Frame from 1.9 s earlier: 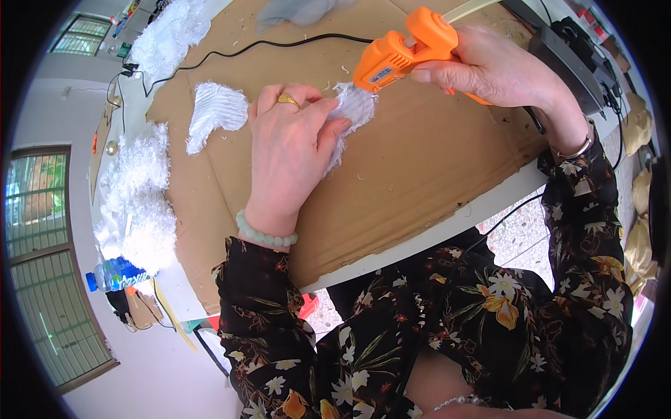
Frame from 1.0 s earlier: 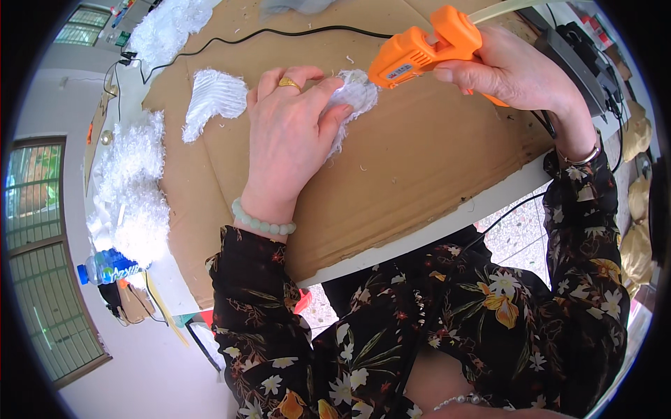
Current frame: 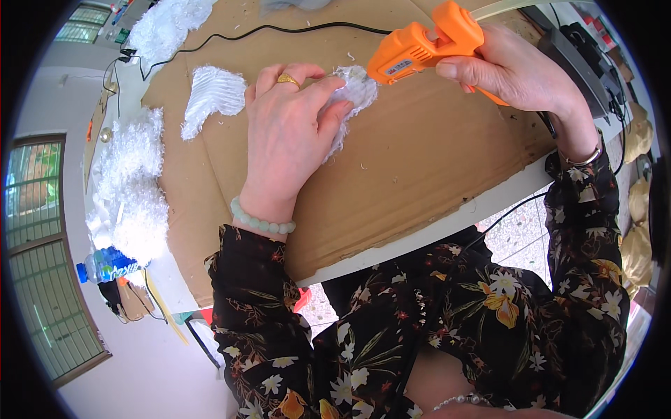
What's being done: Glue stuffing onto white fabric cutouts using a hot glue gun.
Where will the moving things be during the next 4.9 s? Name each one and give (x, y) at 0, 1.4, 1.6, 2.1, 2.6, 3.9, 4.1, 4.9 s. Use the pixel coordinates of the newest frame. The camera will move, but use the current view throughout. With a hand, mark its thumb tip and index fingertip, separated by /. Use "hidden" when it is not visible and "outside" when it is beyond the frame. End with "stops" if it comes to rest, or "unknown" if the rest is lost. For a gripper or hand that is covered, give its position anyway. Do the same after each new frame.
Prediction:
orange hot glue gun: (429, 45) (479, 12) (481, 16) (467, 9) (463, 7) (460, 15) (462, 19) (449, 20)
larger frayed white fabric cutout: (343, 104) (343, 104) (343, 104) (343, 104) (343, 104) (343, 104) (343, 104) (313, 117)
left hand: (340, 106)/(337, 87) (316, 87)/(319, 55) (318, 78)/(342, 53) (313, 88)/(334, 64) (319, 99)/(337, 86) (293, 104)/(310, 86) (267, 107)/(279, 83) (334, 136)/(313, 126)
right hand: (442, 69)/(433, 47) outside outside outside outside outside outside outside/(424, 16)

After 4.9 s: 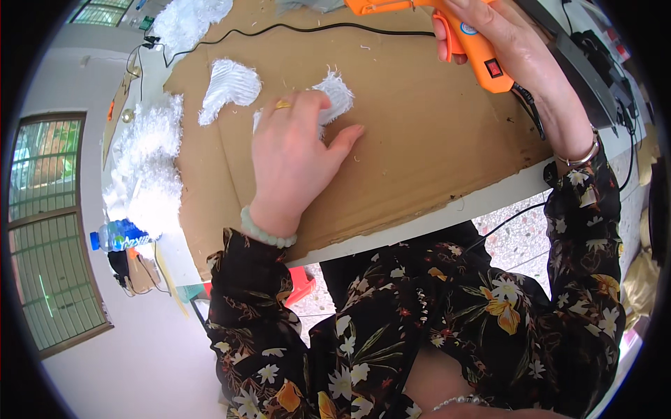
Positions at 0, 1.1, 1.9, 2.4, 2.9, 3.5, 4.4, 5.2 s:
orange hot glue gun: (453, 15) (437, 97) (414, 104) (387, 102) (375, 106) (363, 114) (445, 26) (430, 33)
larger frayed white fabric cutout: (323, 107) (319, 140) (319, 140) (319, 140) (319, 140) (319, 140) (313, 123) (317, 127)
left hand: (342, 126)/(321, 116) (316, 168)/(324, 147) (287, 163)/(304, 128) (283, 156)/(295, 124) (282, 153)/(295, 121) (277, 149)/(294, 115) (349, 161)/(344, 134) (315, 133)/(312, 106)
right hand: outside/(429, 11) (464, 134)/(441, 90) (437, 141)/(426, 108) (407, 136)/(410, 105) (392, 143)/(386, 103) (379, 157)/(377, 115) (445, 9)/(430, 37) (427, 11)/(408, 37)

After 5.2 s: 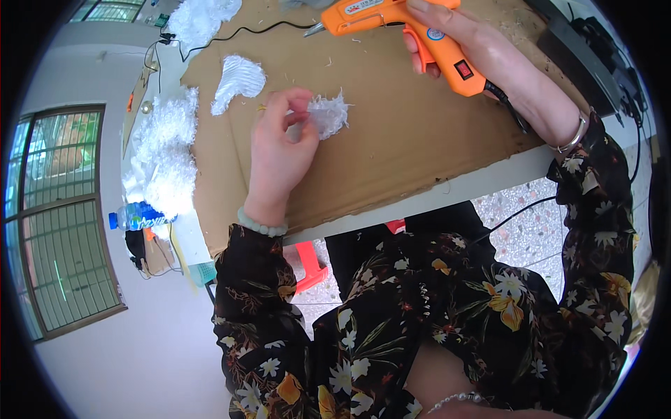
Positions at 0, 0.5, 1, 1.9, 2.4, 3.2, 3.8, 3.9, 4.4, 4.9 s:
orange hot glue gun: (414, 19) (403, 20) (403, 27) (408, 8) (438, 5) outside outside outside outside outside
larger frayed white fabric cutout: (317, 117) (315, 113) (319, 118) (316, 123) (331, 105) (305, 125) stops
left hand: (314, 123)/(309, 97) (322, 113)/(303, 84) (328, 116)/(308, 85) (313, 105)/(304, 71) (327, 112)/(306, 83) (207, 96)/(222, 101) (211, 162)/(197, 153) (211, 161)/(198, 158) (205, 159)/(201, 158) (212, 170)/(214, 161)
right hand: outside/(394, 25) outside/(381, 27) (400, 13)/(385, 35) outside/(387, 23) outside/(416, 14) outside/(326, 16) outside/(325, 4) outside/(331, 1) outside outside/(350, 3)

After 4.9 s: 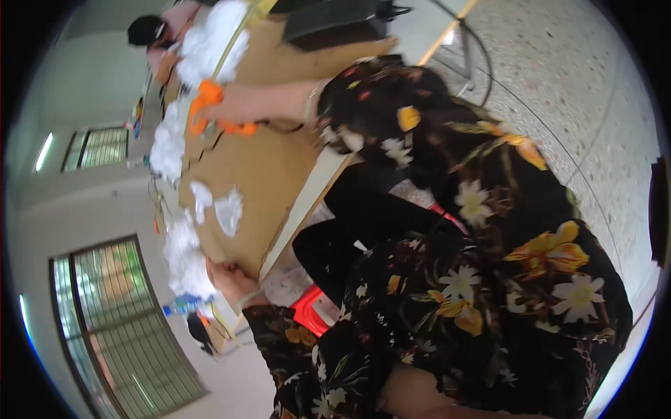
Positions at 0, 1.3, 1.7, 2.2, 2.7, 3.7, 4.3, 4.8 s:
orange hot glue gun: (210, 107) (210, 136) (196, 164) (209, 155) (210, 154) (209, 146) (218, 135) (228, 143)
left hand: (211, 258)/(211, 252) (237, 226)/(231, 224) (225, 223)/(215, 216) (243, 224)/(236, 221) (236, 214)/(228, 206) (218, 221)/(216, 219) (261, 269)/(240, 255) (256, 292)/(268, 291)
right hand: (196, 121)/(204, 129) (199, 134)/(230, 145) (182, 155)/(195, 166) (196, 150)/(215, 164) (200, 152)/(219, 164) (196, 138)/(214, 153) (201, 125)/(222, 147) (199, 133)/(222, 151)

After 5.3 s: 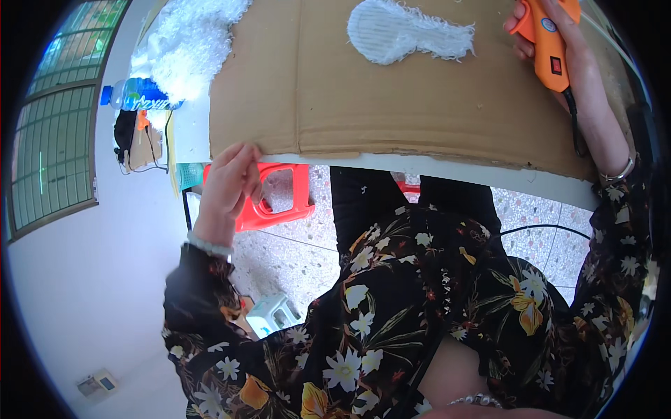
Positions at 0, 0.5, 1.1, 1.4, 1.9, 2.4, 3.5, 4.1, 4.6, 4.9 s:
orange hot glue gun: (543, 21) (533, 14) (525, 1) (524, 4) (501, 7) (474, 24) (447, 21) (443, 18) (434, 9) outside
left hand: (244, 142)/(255, 157) (213, 140)/(218, 131) (280, 107)/(298, 86) (355, 67)/(342, 60) (374, 80)/(374, 60) (368, 73)/(374, 63) (366, 70)/(371, 63) (367, 71)/(373, 64) (368, 72)/(373, 65) (348, 73)/(349, 53)
right hand: outside/(520, 4) outside/(531, 20) outside/(512, 17) (541, 2)/(509, 24) (520, 14)/(490, 13) (487, 50)/(468, 33) (456, 49)/(457, 35) (451, 43)/(458, 35) (440, 35)/(448, 25) outside/(452, 14)

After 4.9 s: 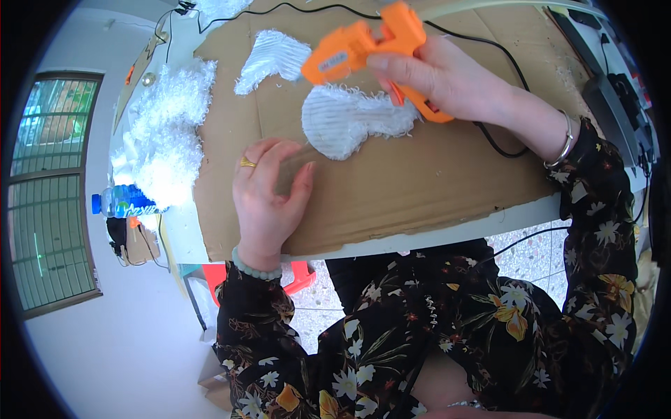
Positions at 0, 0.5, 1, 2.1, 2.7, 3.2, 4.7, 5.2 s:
orange hot glue gun: (372, 50) (385, 46) (389, 47) (425, 18) (402, 33) (388, 60) (383, 53) (379, 61)
left hand: (306, 166)/(301, 151) (315, 152)/(321, 144) (306, 121)/(288, 85) (320, 99)/(287, 47) (310, 81)/(304, 81) (312, 76)/(310, 76) stops
right hand: (371, 72)/(381, 81) (382, 45)/(375, 78) (382, 46)/(374, 82) (420, 2)/(401, 27) (398, 52)/(392, 57) (394, 87)/(407, 82) (389, 76)/(405, 72) (384, 82)/(407, 81)

